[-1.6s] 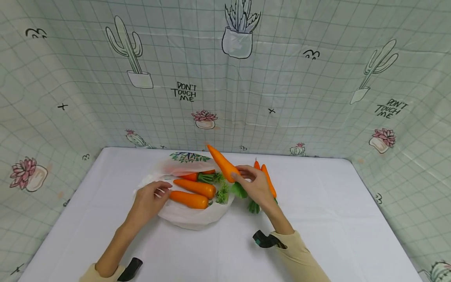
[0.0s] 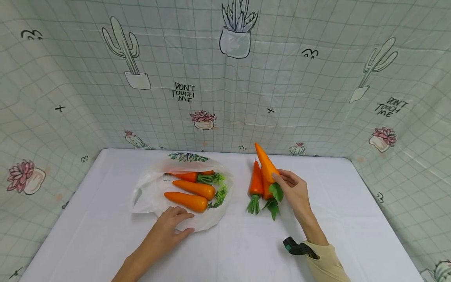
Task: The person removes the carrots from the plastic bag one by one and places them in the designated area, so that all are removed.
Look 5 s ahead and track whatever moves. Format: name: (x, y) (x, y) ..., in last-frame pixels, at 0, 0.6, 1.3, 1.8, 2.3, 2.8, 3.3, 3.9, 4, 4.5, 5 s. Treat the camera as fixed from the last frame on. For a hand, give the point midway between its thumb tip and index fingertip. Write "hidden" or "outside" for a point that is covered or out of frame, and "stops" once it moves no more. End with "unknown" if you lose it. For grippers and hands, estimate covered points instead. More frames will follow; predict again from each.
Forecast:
orange carrot with broad dark leaves: (268, 166) (277, 170) (277, 181) stops
left hand: (196, 222) (197, 228) (196, 230) (196, 231) (197, 232) (197, 231) (196, 232) (197, 230) (197, 230) (194, 223) (179, 210)
right hand: (276, 172) (284, 177) (285, 185) (282, 188) (284, 185) (277, 175) (256, 171) (224, 174) (222, 174) (208, 182) (198, 191)

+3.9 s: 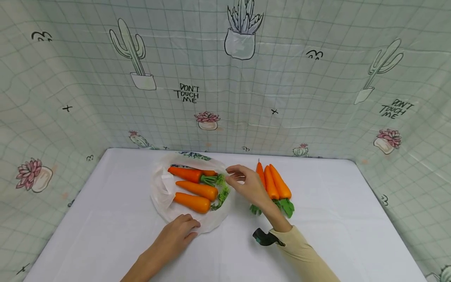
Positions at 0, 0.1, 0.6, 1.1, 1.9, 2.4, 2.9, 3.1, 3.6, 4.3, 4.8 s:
orange carrot with feathery green top: (192, 202) (192, 202) (192, 202) (192, 202) (187, 200) (186, 200) (185, 198) (185, 195) (188, 188) (193, 184) (199, 178)
left hand: (200, 230) (200, 230) (198, 223) (182, 210) (167, 209) (166, 207) (166, 207) (166, 207) (167, 192) (160, 179) (161, 178)
right hand: (228, 174) (225, 175) (211, 182) (202, 191) (194, 199) (194, 203) (191, 201) (190, 196) (194, 192) (199, 188) (202, 181)

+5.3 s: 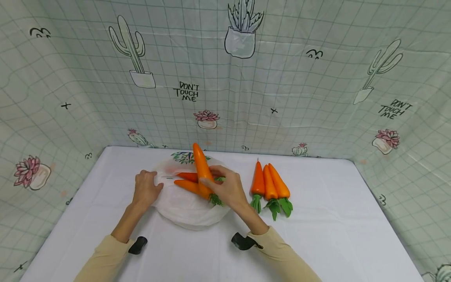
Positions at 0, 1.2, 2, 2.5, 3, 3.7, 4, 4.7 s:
orange carrot with feathery green top: (203, 171) (224, 157) (251, 156) (268, 159) (284, 165) (297, 172) (298, 176) (296, 186)
right hand: (207, 173) (227, 160) (255, 158) (272, 161) (288, 166) (302, 173) (302, 177) (298, 184)

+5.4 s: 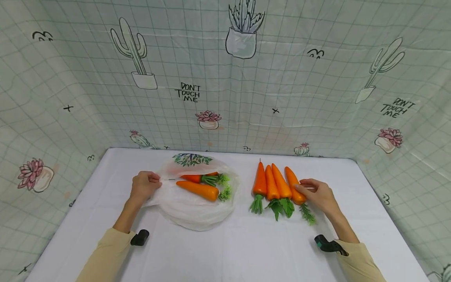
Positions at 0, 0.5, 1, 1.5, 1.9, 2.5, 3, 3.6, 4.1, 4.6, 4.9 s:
left hand: (163, 181) (167, 176) (172, 163) (178, 163) (179, 166) (178, 168) (179, 165) (179, 155) (183, 157) stops
right hand: (297, 184) (298, 180) (290, 179) (283, 178) (276, 177) (263, 176) (244, 174) (220, 178) (208, 185) (203, 190) (203, 190)

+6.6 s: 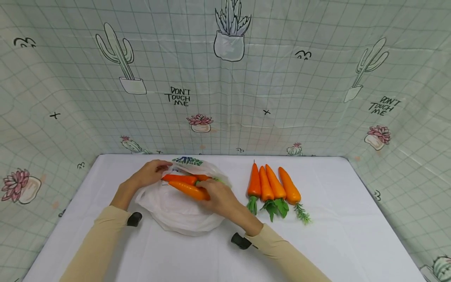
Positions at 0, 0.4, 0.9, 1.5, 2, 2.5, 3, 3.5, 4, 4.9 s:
orange carrot with feathery pale green top: (191, 190) (194, 186) (201, 179) (209, 168) (219, 160) (234, 156) (249, 155) (259, 157) (273, 152) (299, 159)
left hand: (171, 168) (169, 169) (167, 170) (167, 170) (166, 171) (166, 171) (167, 172) (165, 174) stops
right hand: (200, 192) (203, 189) (206, 183) (213, 172) (223, 165) (239, 161) (253, 160) (264, 159) (278, 157) (302, 164)

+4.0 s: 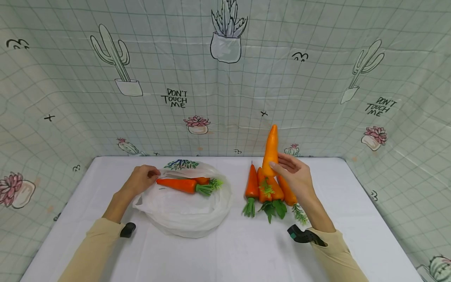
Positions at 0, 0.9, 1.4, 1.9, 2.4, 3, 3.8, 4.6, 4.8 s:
orange carrot with feathery pale green top: (271, 154) (296, 161) (306, 169) (306, 177) (303, 183) (301, 190) stops
right hand: (275, 158) (300, 165) (310, 172) (310, 179) (306, 184) (304, 189) (304, 189) (293, 180) (288, 178)

